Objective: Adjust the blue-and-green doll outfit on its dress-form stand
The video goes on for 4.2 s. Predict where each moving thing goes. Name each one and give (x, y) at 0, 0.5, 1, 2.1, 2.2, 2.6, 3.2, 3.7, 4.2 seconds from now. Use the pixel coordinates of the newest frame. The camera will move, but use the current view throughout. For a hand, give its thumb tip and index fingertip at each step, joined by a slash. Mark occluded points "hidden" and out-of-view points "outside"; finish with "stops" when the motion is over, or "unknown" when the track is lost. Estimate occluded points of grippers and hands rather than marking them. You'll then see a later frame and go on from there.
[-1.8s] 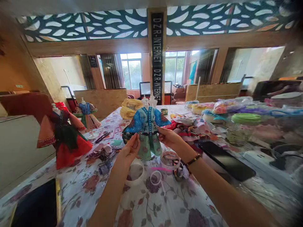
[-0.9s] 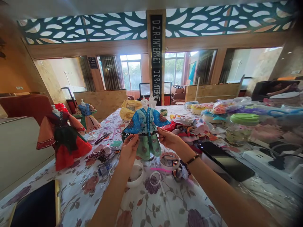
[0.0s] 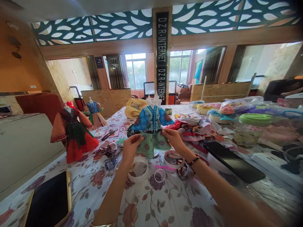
left hand: (146, 137)/(143, 135) (145, 136)/(142, 135) (147, 132)/(144, 130) (142, 136)/(138, 134) (141, 139)/(139, 137) (157, 133)/(157, 135) (154, 128)/(155, 132) (152, 129)/(153, 133) (146, 133)/(150, 139)
right hand: (160, 130)/(158, 132) (159, 129)/(157, 130) (157, 130)/(156, 128) (157, 128)/(154, 128) (157, 128)/(154, 128) (157, 128)/(154, 128) (157, 128)/(154, 127) (158, 127)/(155, 130) (164, 124)/(162, 123)

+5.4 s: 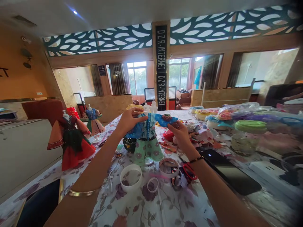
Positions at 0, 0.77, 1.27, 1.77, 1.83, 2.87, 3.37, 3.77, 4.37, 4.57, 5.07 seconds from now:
left hand: (148, 119)/(144, 112) (125, 130)/(119, 127) (121, 129)/(114, 127) (121, 127)/(118, 130) (123, 127)/(119, 130) (131, 131)/(122, 124) (134, 129)/(127, 124) (136, 130)/(129, 125) (136, 133)/(128, 127) (137, 134)/(130, 129) (135, 133)/(127, 131)
right hand: (167, 125)/(169, 123) (164, 128)/(167, 125) (164, 126)/(165, 125) (161, 126)/(159, 125) (160, 127)/(159, 125) (164, 124)/(167, 121) (162, 126)/(164, 121) (161, 126)/(165, 121) (157, 127)/(159, 124) (154, 130)/(157, 124) (154, 130)/(156, 124)

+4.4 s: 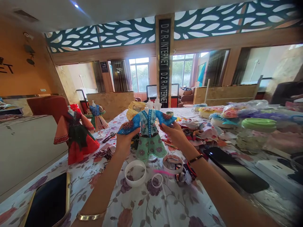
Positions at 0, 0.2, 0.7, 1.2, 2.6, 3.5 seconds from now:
left hand: (141, 129)/(132, 123) (141, 129)/(134, 125) (139, 129)/(130, 126) (132, 126)/(124, 123) (132, 131)/(130, 132) (138, 133)/(130, 129)
right hand: (162, 123)/(163, 120) (159, 126)/(161, 120) (158, 126)/(160, 121) (166, 121)/(172, 117) (164, 124)/(162, 124) (157, 129)/(159, 124)

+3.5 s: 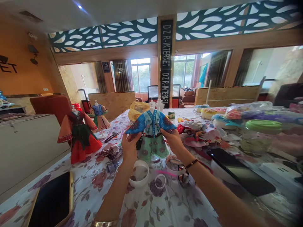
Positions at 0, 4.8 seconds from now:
blue-and-green doll outfit on dress-form stand: (153, 134) (117, 124)
left hand: (141, 133)/(133, 128) (143, 181)/(144, 163)

